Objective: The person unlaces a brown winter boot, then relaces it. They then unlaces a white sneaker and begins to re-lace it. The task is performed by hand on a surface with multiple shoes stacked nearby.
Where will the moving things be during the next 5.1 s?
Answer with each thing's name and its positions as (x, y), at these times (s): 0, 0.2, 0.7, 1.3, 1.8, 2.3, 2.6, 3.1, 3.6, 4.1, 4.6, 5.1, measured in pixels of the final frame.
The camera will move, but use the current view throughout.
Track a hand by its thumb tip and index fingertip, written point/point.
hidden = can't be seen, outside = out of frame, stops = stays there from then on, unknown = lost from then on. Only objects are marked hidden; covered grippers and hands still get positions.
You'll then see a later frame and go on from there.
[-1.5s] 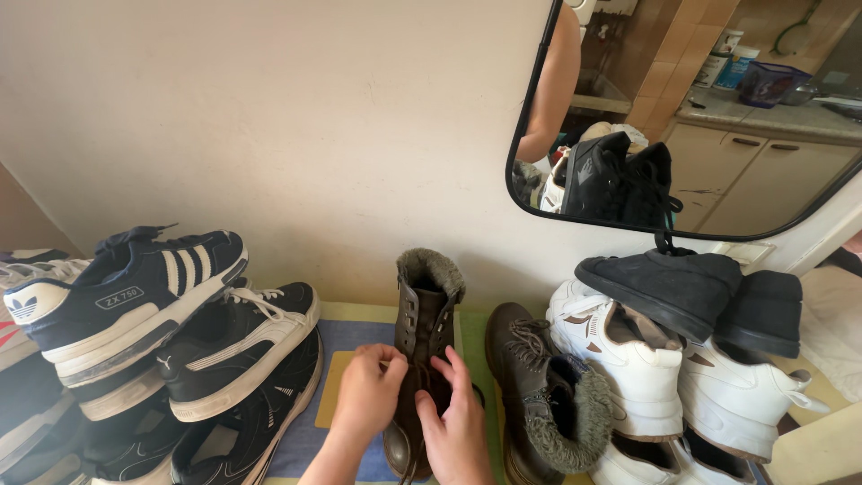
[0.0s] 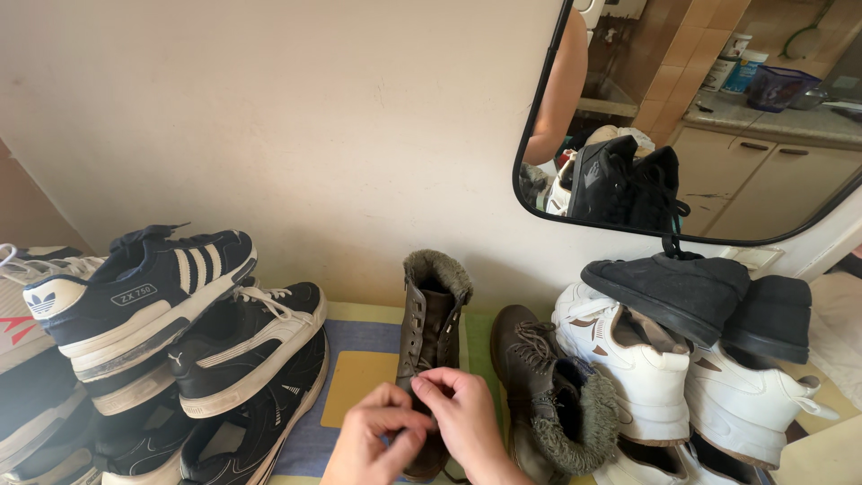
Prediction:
brown bootlace: (424, 397) (404, 409) (410, 415) (404, 429) (408, 403) (422, 382) (424, 380) (428, 386) (422, 400) (442, 413) (446, 422) (446, 420)
left hand: (413, 438)/(424, 430) (369, 366)/(395, 388) (416, 475)/(415, 473) (397, 414)/(399, 421) (393, 409)/(400, 409) (377, 350)/(386, 361) (392, 383)/(362, 410) (418, 401)/(408, 360) (397, 390)/(411, 363) (445, 405)/(441, 401) (440, 397)/(438, 428) outside
right hand: (415, 380)/(416, 383) (403, 439)/(408, 438) (410, 403)/(406, 410) (414, 454)/(406, 468) (404, 408)/(409, 413) (441, 379)/(446, 382) (452, 378)/(452, 368) (445, 383)/(448, 376) (433, 396)/(434, 384) (457, 412)/(451, 405) (475, 400)/(465, 395) (469, 394)/(458, 399)

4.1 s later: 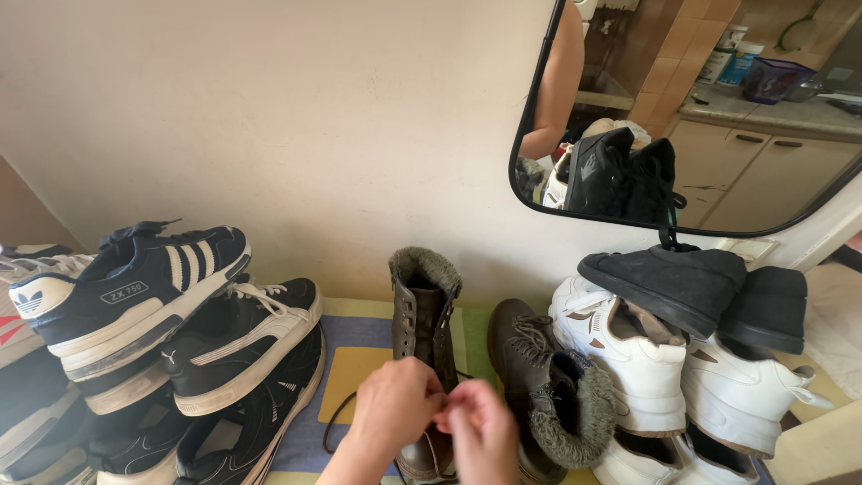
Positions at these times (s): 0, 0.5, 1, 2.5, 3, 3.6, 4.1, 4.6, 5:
brown bootlace: (439, 404) (443, 413) (443, 410) (445, 392) (440, 396) (421, 391) (416, 374) (398, 355) (424, 372)
left hand: (442, 396)/(438, 392) (437, 388)/(434, 418) (447, 483)/(448, 483) (448, 420)/(446, 417) (423, 413)/(404, 397) (410, 390)/(403, 389) (379, 358)/(384, 359) (358, 322)/(362, 301) (416, 322)/(435, 295)
right hand: (454, 403)/(447, 396) (472, 391)/(462, 386) (466, 385)/(455, 390) (459, 385)/(444, 398) (475, 366)/(466, 374) (421, 411)/(427, 386) (445, 388)/(444, 392) (444, 395)/(439, 392) (452, 399)/(444, 405)

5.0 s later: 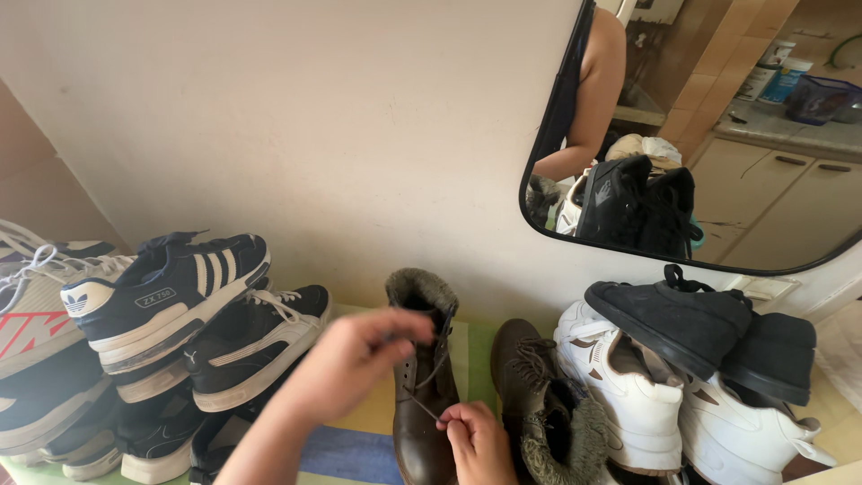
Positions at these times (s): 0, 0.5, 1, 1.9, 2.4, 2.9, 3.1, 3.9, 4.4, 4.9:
brown bootlace: (424, 391) (407, 444) (379, 409) (370, 411) (402, 397) (372, 412) outside (424, 414) (376, 423) (379, 381)
left hand: (415, 346)/(435, 321) (409, 382)/(399, 406) (348, 352)/(354, 367) (343, 361)/(350, 374) (385, 421)/(378, 421) (342, 387)/(350, 401) (360, 429)/(340, 443) (435, 442)/(448, 439) (368, 408)/(369, 431) (283, 360)/(311, 335)
right hand: (453, 417)/(444, 422) (457, 468)/(454, 484) (433, 423)/(436, 402) (422, 402)/(424, 412) (439, 393)/(431, 409) (456, 391)/(446, 407) (434, 430)/(441, 432) (471, 368)/(470, 365) (476, 370)/(486, 346) (444, 385)/(445, 427)

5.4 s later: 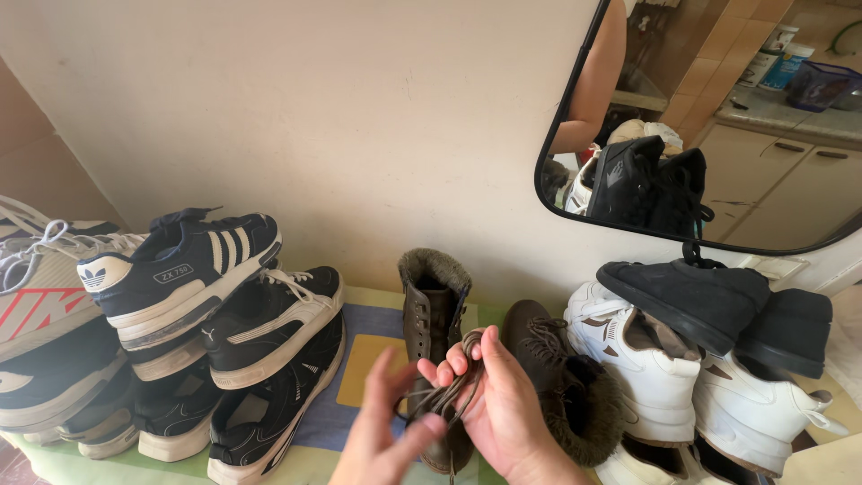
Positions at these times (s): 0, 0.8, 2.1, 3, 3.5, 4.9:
brown fur-lined boot: (434, 337) (434, 337) (454, 332) (457, 346) (455, 338) (441, 356)
brown bootlace: (451, 388) (429, 415) (512, 400) (522, 400) (492, 290) hidden
left hand: (430, 420)/(398, 359) (438, 413)/(433, 394) (468, 331)/(472, 308) (439, 305)/(436, 297) (443, 363)/(449, 347) (428, 418)/(406, 394)
right hand: (494, 326)/(477, 357) (427, 406)/(413, 416) (532, 359)/(516, 376) (539, 360)/(524, 379) (516, 256)/(496, 263) (464, 422)/(482, 398)

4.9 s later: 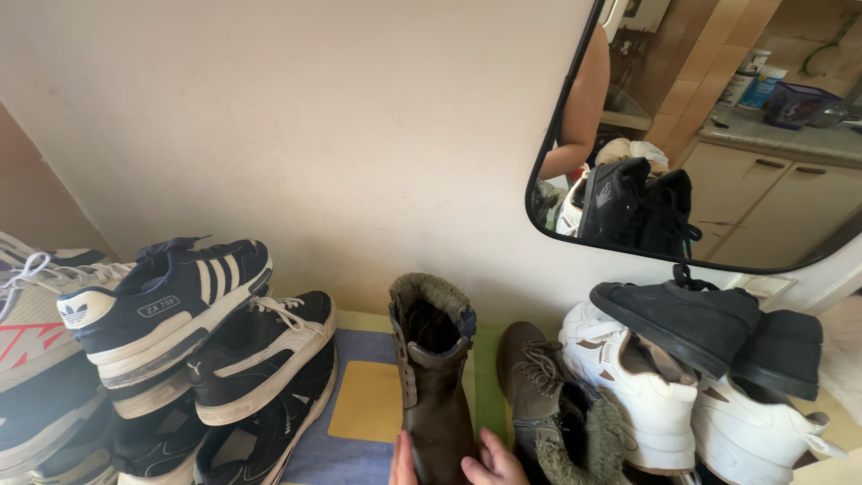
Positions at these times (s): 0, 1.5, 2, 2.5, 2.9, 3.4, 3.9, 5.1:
brown fur-lined boot: (435, 384) (390, 346) stops
brown fur-lined boot: (555, 410) (565, 418) (534, 451) (477, 410) (465, 399) (465, 386) stops
brown bootlace: (537, 366) (537, 366) (537, 366) (537, 366) (537, 366) (466, 420) (475, 398) (471, 393)
left hand: (423, 449)/(400, 423) (492, 482)/(456, 403) (412, 424)/(403, 404) outside outside/(429, 483) (480, 451)/(460, 407) (485, 418)/(477, 393) (462, 386)/(468, 384)
right hand: (460, 452)/(479, 424) (536, 459)/(546, 427) (575, 465)/(572, 413) (520, 360)/(519, 326) (494, 367)/(485, 342) (497, 430)/(494, 423) (504, 413)/(498, 392) (490, 391)/(482, 386)

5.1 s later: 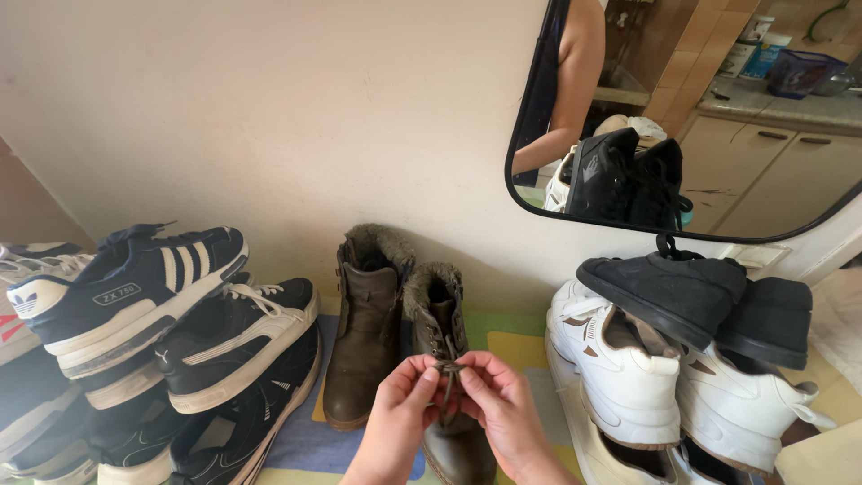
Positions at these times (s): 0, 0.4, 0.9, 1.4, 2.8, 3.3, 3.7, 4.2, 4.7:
brown bootlace: (448, 373) (445, 372) (444, 385) (438, 404) (439, 402) (444, 413) (445, 413) (470, 387) (466, 390)
left hand: (434, 365)/(442, 363) (440, 378)/(443, 368) (417, 383)/(440, 374) (400, 382)/(416, 379) (378, 391)/(411, 376) (441, 436)/(413, 408) (432, 428)/(425, 415) (386, 402)/(388, 404) (434, 428)/(424, 414)
right hand: (464, 370)/(457, 365) (465, 381)/(463, 370) (476, 382)/(472, 373) (492, 399)/(493, 414) (462, 396)/(456, 369) (464, 394)/(459, 384) (470, 386)/(461, 389) (499, 375)/(488, 380) (494, 379)/(479, 382)

